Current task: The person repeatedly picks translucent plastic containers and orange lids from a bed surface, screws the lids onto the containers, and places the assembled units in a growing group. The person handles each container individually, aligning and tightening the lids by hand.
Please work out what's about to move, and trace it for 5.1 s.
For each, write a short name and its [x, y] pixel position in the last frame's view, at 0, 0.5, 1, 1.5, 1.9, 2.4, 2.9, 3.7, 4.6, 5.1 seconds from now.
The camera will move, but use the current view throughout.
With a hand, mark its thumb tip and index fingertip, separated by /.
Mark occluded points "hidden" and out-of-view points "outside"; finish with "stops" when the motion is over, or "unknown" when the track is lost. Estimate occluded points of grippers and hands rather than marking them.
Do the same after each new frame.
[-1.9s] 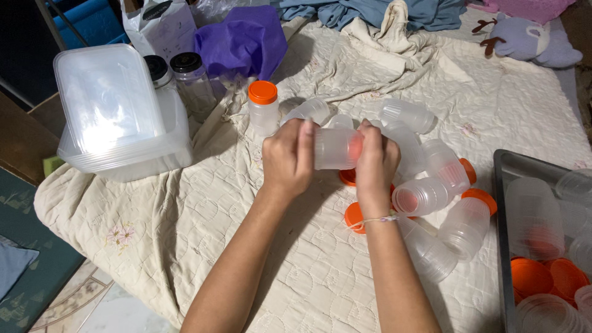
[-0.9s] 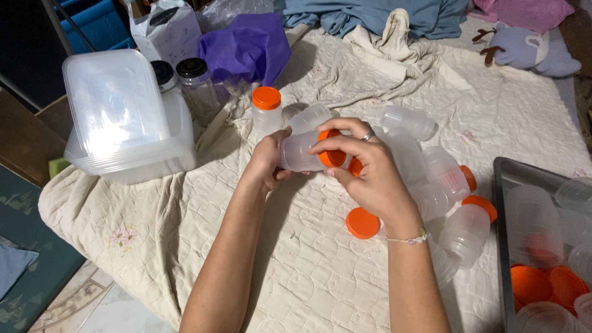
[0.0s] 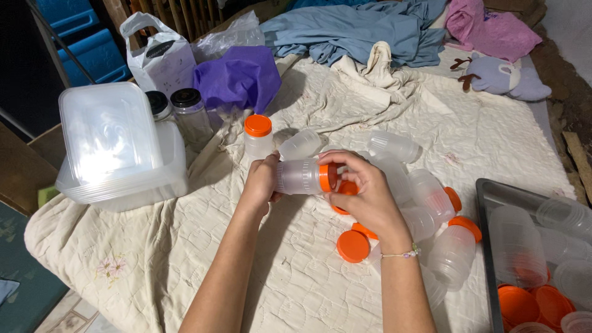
translucent plastic jar: [299, 177] [301, 175] [303, 169] [305, 171] [302, 167] [303, 171] [304, 176] [307, 173] [333, 183] [314, 197]
orange screw lid: [327, 177] [330, 176] [332, 166] [334, 170] [344, 166] [333, 170] [331, 175] [335, 171] [340, 178] [344, 183]
left hand: [275, 150]/[285, 172] [276, 150]/[289, 166] [275, 145]/[291, 161] [278, 146]/[292, 164] [270, 146]/[285, 160] [274, 146]/[290, 163] [273, 150]/[284, 169] [269, 147]/[285, 170] [331, 172]/[319, 165] [320, 163]/[322, 194]
right hand: [327, 201]/[319, 166] [338, 192]/[323, 166] [323, 173]/[336, 145] [325, 191]/[329, 156] [336, 188]/[340, 152] [327, 192]/[329, 154] [326, 195]/[326, 161] [330, 170]/[328, 162] [368, 158]/[357, 170] [340, 175]/[340, 174]

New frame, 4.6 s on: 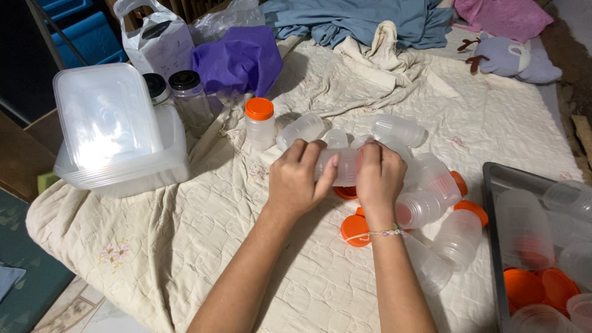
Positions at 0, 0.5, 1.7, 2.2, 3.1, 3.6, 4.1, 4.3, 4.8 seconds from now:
translucent plastic jar: [337, 166] [317, 180] [334, 174] [310, 159] [314, 156] [319, 169] [332, 170] [330, 172] [272, 138]
orange screw lid: [344, 161] [348, 166] [351, 163] [315, 126] [323, 124] hidden hidden hidden [277, 112]
left hand: [334, 155]/[323, 148] [323, 146]/[325, 178] [347, 194]/[339, 132] [325, 146]/[311, 116] [318, 146]/[317, 122] [312, 135]/[325, 162] [329, 145]/[333, 169] [331, 152]/[334, 165] [289, 148]/[255, 118]
right hand: [373, 140]/[361, 154] [345, 157]/[344, 157] [367, 132]/[347, 150] [303, 202]/[329, 116] [300, 187]/[332, 120] [349, 141]/[350, 142] [371, 142]/[361, 154] [365, 143]/[358, 149] [337, 140]/[337, 139]

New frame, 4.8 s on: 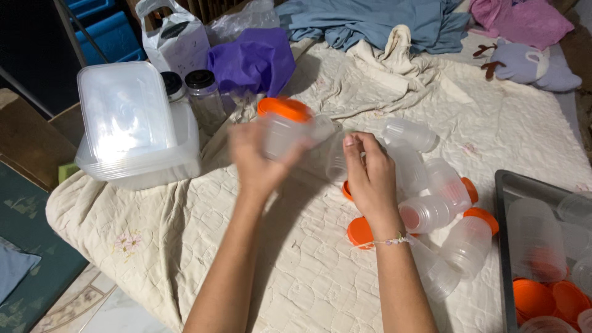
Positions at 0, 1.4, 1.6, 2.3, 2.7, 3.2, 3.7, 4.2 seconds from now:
translucent plastic jar: [283, 137] [253, 145] stops
orange screw lid: [290, 110] [252, 125] stops
translucent plastic jar: [319, 129] [319, 129] [319, 129] [322, 134] [320, 145] [356, 139] [357, 149] [345, 165]
orange screw lid: hidden [357, 176] [362, 177] [367, 163] [400, 142] [413, 139] [386, 121] [347, 133]
left hand: [300, 147]/[268, 116] [297, 136]/[287, 110] [314, 156]/[309, 123] [321, 160]/[327, 140] [315, 142]/[318, 133] [333, 143]/[340, 125] [349, 158]/[350, 140] [350, 165]/[341, 113]
right hand: [349, 140]/[348, 139] [364, 185]/[356, 177] [370, 173]/[373, 160] [369, 162]/[377, 158] [406, 144]/[404, 130] [438, 138]/[426, 124] [397, 128]/[392, 112] [344, 150]/[348, 119]

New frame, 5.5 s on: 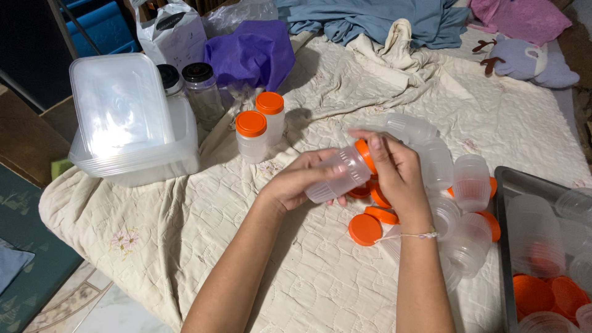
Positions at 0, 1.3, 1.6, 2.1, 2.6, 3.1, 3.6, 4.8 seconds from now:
translucent plastic jar: [337, 173] [358, 177] [351, 176] [357, 176] [302, 147] [295, 138] stops
orange screw lid: [367, 155] hidden hidden hidden [303, 127] [295, 117] [295, 112] [291, 105]
left hand: [342, 172]/[355, 163] [366, 208]/[359, 156] [354, 207]/[354, 170] [362, 201]/[350, 160] [313, 153]/[283, 140] [309, 148]/[282, 140] [302, 152]/[283, 143] [238, 111]/[228, 107]
right hand: [373, 138]/[354, 137] [383, 143]/[379, 155] [370, 146]/[370, 151] [378, 146]/[377, 152] [321, 174]/[317, 164] [317, 190]/[319, 160] [316, 192]/[317, 161] [314, 112]/[331, 82]

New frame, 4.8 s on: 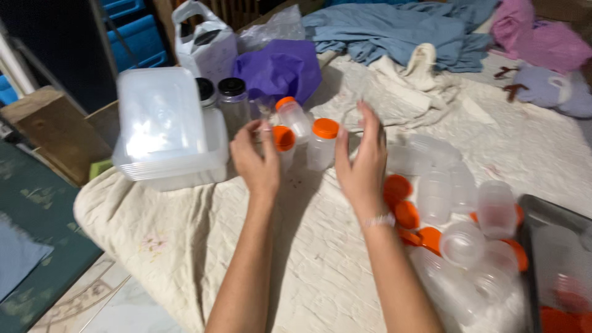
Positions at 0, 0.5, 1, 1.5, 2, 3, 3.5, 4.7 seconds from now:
translucent jar with orange lid: [293, 117] [296, 115] [298, 122] [298, 123] [302, 117] [304, 122] [301, 126] [301, 126]
orange screw lid: [387, 203] [387, 203] [387, 203] [387, 203] [387, 203] [387, 203] [387, 203] [382, 191]
left hand: [269, 125]/[259, 121] [303, 153]/[265, 112] [298, 148]/[264, 115] [300, 149]/[265, 116] [298, 152]/[265, 121] [298, 161]/[273, 136] [289, 134]/[231, 110] [382, 196]/[366, 192]
right hand: [343, 130]/[362, 103] [291, 105]/[283, 84] [288, 120]/[295, 100] [295, 129]/[291, 102] [302, 131]/[302, 110] [311, 140]/[295, 107] [341, 156]/[348, 97] [420, 215]/[457, 198]

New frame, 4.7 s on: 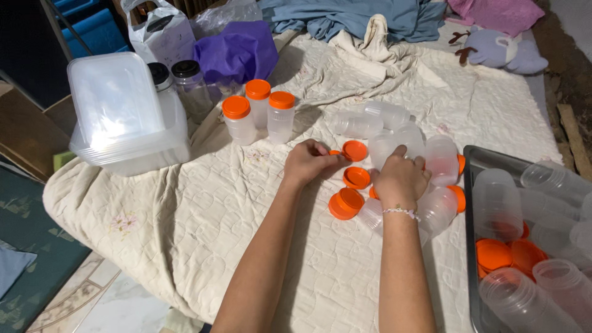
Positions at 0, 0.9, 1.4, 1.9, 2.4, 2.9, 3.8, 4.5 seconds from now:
translucent plastic jar: [384, 154] [356, 130] [356, 126] [345, 129] [353, 134] [347, 132] [335, 145] [255, 133]
orange screw lid: [336, 154] [321, 132] [322, 131] [313, 139] [320, 139] [315, 141] hidden [255, 113]
left hand: [336, 159]/[323, 158] [327, 150]/[321, 117] [318, 143]/[314, 114] [309, 124]/[326, 130] [321, 135]/[329, 122] [313, 128]/[324, 124] [308, 125]/[307, 140] [271, 147]/[241, 125]
right hand: [372, 173]/[403, 154] [364, 128]/[371, 118] [370, 106]/[366, 113] [348, 125]/[359, 111] [357, 137]/[371, 113] [356, 137]/[363, 120] [366, 127]/[356, 146] [287, 161]/[285, 164]

